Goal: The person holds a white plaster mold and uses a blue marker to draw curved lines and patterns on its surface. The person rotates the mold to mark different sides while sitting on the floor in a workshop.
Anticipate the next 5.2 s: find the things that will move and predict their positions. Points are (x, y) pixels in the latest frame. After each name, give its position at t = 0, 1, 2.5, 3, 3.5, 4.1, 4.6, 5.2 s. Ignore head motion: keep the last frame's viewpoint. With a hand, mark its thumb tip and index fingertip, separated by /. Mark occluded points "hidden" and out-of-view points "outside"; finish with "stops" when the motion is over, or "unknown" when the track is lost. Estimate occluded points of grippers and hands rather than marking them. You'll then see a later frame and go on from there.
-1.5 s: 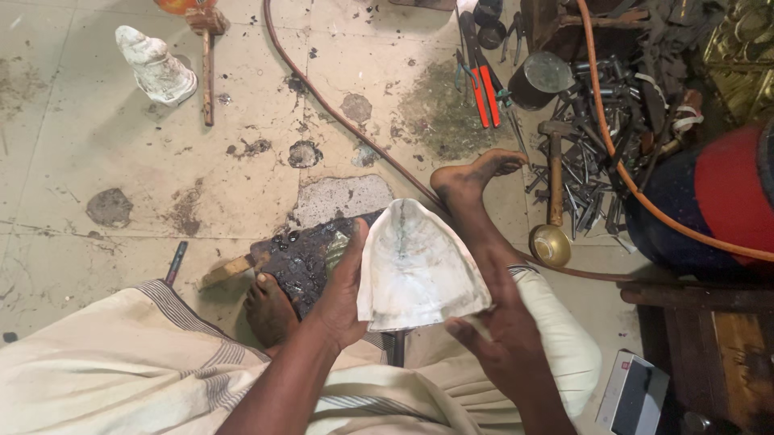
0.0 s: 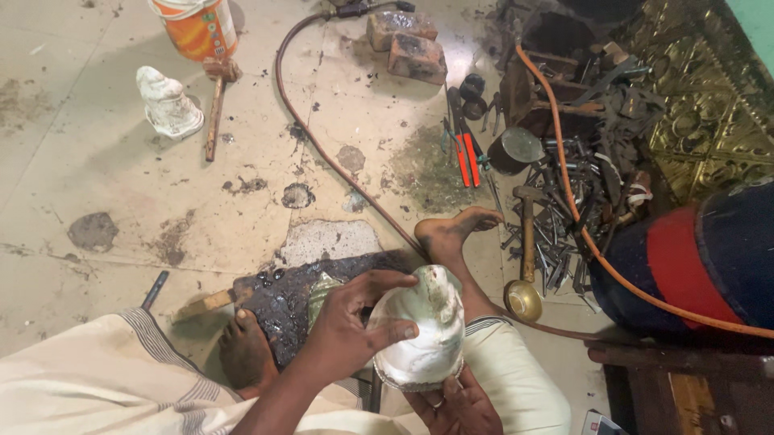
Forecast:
white hollow cone-shaped mold: (420, 329) (409, 339) (401, 336) (316, 291) (338, 336) (338, 343) (334, 340) (332, 338)
small dark-handled hammer: (376, 389) (376, 389) (376, 389) (376, 389) (411, 303) (379, 340) (366, 353) (312, 369)
left hand: (415, 332)/(410, 286) (381, 286)/(386, 270) (367, 279)/(377, 259) (274, 247)/(289, 241) (323, 266)/(328, 260) (327, 271)/(333, 265) (323, 277)/(332, 265) (319, 286)/(338, 260)
right hand: (450, 380)/(442, 346) (446, 392)/(444, 353) (450, 375)/(433, 358) (395, 347)/(403, 332) (421, 307)/(431, 292) (432, 354)/(432, 323) (423, 366)/(424, 335) (426, 355)/(427, 311)

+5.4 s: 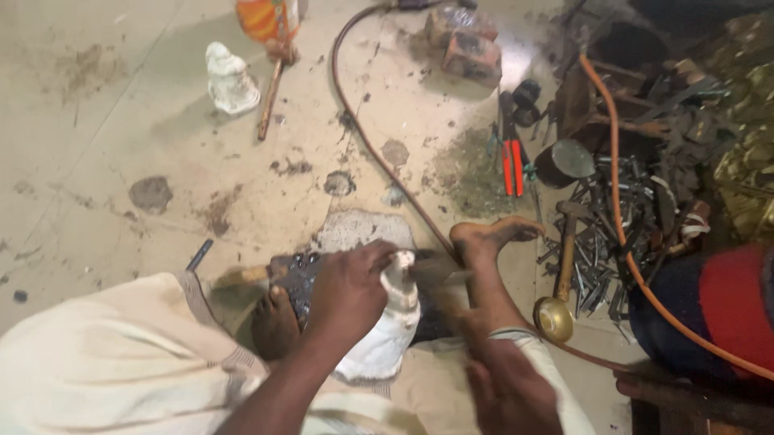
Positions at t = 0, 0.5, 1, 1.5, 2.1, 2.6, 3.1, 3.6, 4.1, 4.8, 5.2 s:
white hollow cone-shaped mold: (385, 320) (391, 320) (414, 339) (415, 339) (422, 336) (426, 365) (439, 323) (439, 324) (417, 354) (478, 303) (483, 303)
small dark-handled hammer: (462, 320) (478, 316) (450, 353) (423, 388) stops
left hand: (377, 268)/(394, 254) (385, 256)/(391, 253) (424, 278)/(430, 276) (433, 284)/(436, 280) (421, 278)/(432, 291) (440, 317)/(444, 317) (409, 265)/(456, 272) (408, 269)/(423, 236) (418, 276)/(461, 279) (448, 293)/(446, 255) (446, 288)/(452, 264)
right hand: (467, 363)/(477, 320) (465, 352)/(478, 324) (396, 321)/(389, 310) (453, 335)/(450, 315) (478, 334)/(451, 317) (484, 346)/(464, 331) (478, 372)/(469, 362) (476, 338)/(531, 282) (464, 403)/(464, 380) (516, 351)/(487, 333) (518, 364)/(497, 335)

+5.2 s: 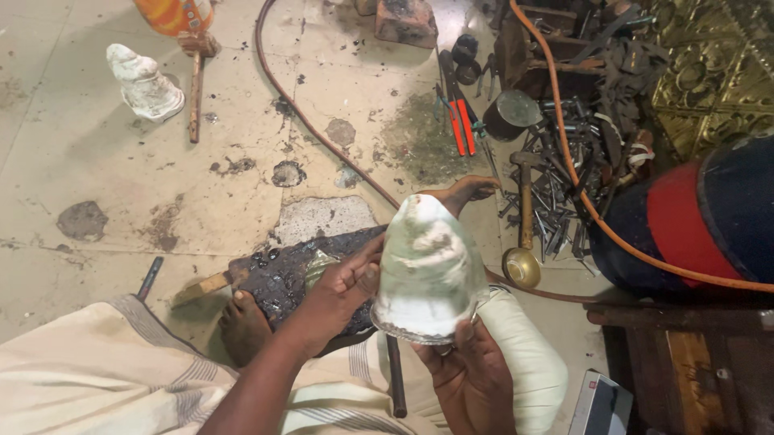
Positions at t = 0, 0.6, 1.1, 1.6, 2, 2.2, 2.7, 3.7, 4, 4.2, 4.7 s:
white hollow cone-shaped mold: (427, 271) (419, 277) (401, 264) (369, 226) (194, 192) (150, 196) (174, 187) (303, 277) (312, 283) (314, 290) (323, 279)
left hand: (382, 264)/(392, 237) (394, 286)/(387, 234) (367, 258)/(378, 238) (330, 230)/(338, 204) (161, 211)/(150, 186) (102, 218)/(103, 189) (132, 198)/(136, 167) (270, 278)/(279, 265) (279, 298)/(284, 279) (275, 298)/(277, 290) (337, 289)/(320, 257)
right hand: (468, 324)/(447, 299) (451, 332)/(439, 300) (466, 304)/(436, 298) (482, 298)/(441, 302) (507, 292)/(479, 299) (517, 288)/(491, 296) (473, 283)/(458, 288) (396, 288)/(393, 281) (352, 317)/(359, 276) (346, 323)/(348, 286) (351, 328)/(349, 294)

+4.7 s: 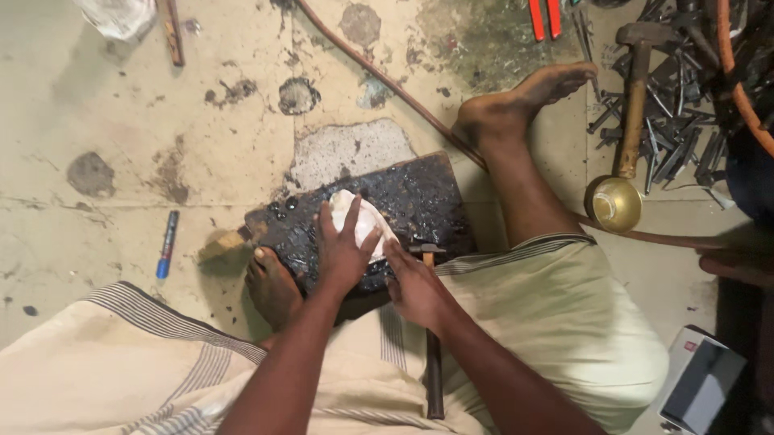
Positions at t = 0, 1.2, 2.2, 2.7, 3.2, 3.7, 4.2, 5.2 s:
white hollow cone-shaped mold: (360, 225) (367, 239) (371, 236) (329, 190) (374, 232) (374, 235) (419, 243) (456, 281)
small dark-handled hammer: (433, 336) (437, 328) (438, 330) (438, 327) (439, 330) (439, 326) (442, 361) (442, 361)
left hand: (379, 234)/(356, 198) (369, 282)/(370, 206) (366, 284)/(373, 212) (333, 245)/(328, 164) (369, 283)/(378, 208) (369, 281)/(379, 208) (403, 342)/(410, 190) (408, 407)/(388, 178)
right hand: (394, 282)/(391, 242) (424, 262)/(436, 240) (424, 256)/(437, 236) (425, 255)/(438, 235) (427, 252)/(440, 232) (431, 251)/(445, 230) (478, 256)/(450, 237) (541, 346)/(516, 290)

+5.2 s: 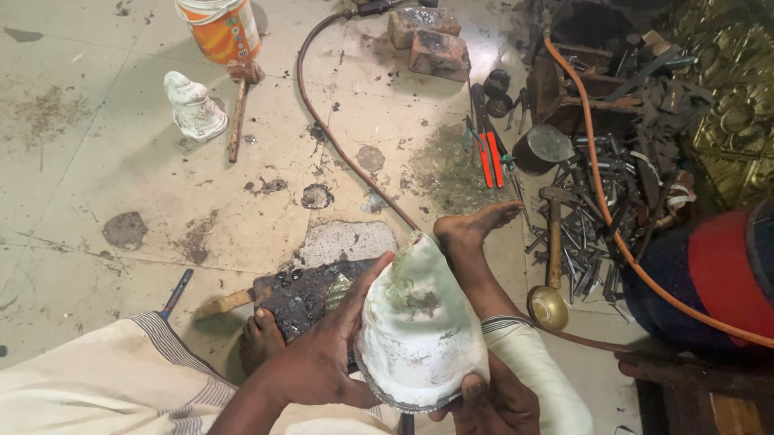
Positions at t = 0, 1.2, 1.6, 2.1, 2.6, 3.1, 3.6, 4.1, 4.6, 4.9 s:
white hollow cone-shaped mold: (421, 326) (427, 331) (422, 325) (422, 318) (538, 374) (499, 355) (447, 376) (457, 405) (463, 421) (465, 422)
blue marker: (177, 294) (177, 294) (177, 294) (177, 294) (263, 292) (336, 290) (398, 289) (475, 331) (533, 355) (553, 365)
left hand: (387, 408)/(387, 253) (407, 383)/(389, 269) (399, 356)/(385, 270) (384, 334)/(382, 270) (288, 256)/(278, 251) (346, 306)/(339, 299) (407, 321)/(404, 327) (448, 348)/(444, 351) (466, 371)/(469, 362) (464, 376)/(469, 361)
right hand: (474, 380)/(458, 345) (482, 371)/(474, 342) (476, 370)/(470, 341) (491, 351)/(480, 327) (540, 361)/(533, 343) (547, 381)/(538, 363) (535, 428)/(527, 406) (596, 427)/(603, 408) (530, 385)/(530, 364) (566, 359)/(548, 347)

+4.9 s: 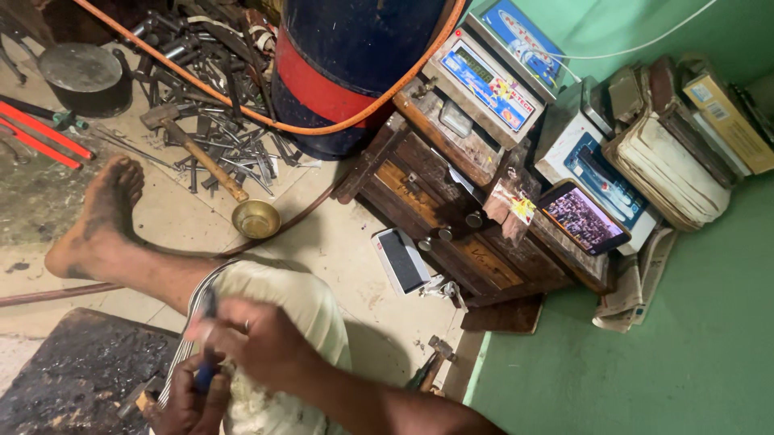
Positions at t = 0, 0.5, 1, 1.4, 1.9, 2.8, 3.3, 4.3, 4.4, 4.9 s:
white hollow cone-shaped mold: (260, 405) (265, 399) (259, 408) (257, 413) (254, 416) (233, 426) (226, 427) (232, 427) (232, 428) (227, 430)
blue marker: (207, 338) (296, 263) (347, 271) (362, 325) (361, 323) (322, 375) (287, 414) (286, 433) (287, 432) outside
left hand: (222, 379)/(215, 362) (228, 379)/(216, 351) (259, 393)/(221, 355) (257, 397)/(216, 365) (254, 401)/(222, 366) outside/(184, 373) outside/(184, 374) (183, 421)/(200, 376) stops
right hand: (202, 327)/(196, 324) (303, 272)/(296, 241) (353, 273)/(346, 276) (363, 324)/(363, 340) (359, 317)/(366, 325) (340, 352)/(333, 345) (306, 393)/(292, 381) (303, 407)/(294, 398) (303, 407)/(295, 398) (298, 418)/(288, 412)

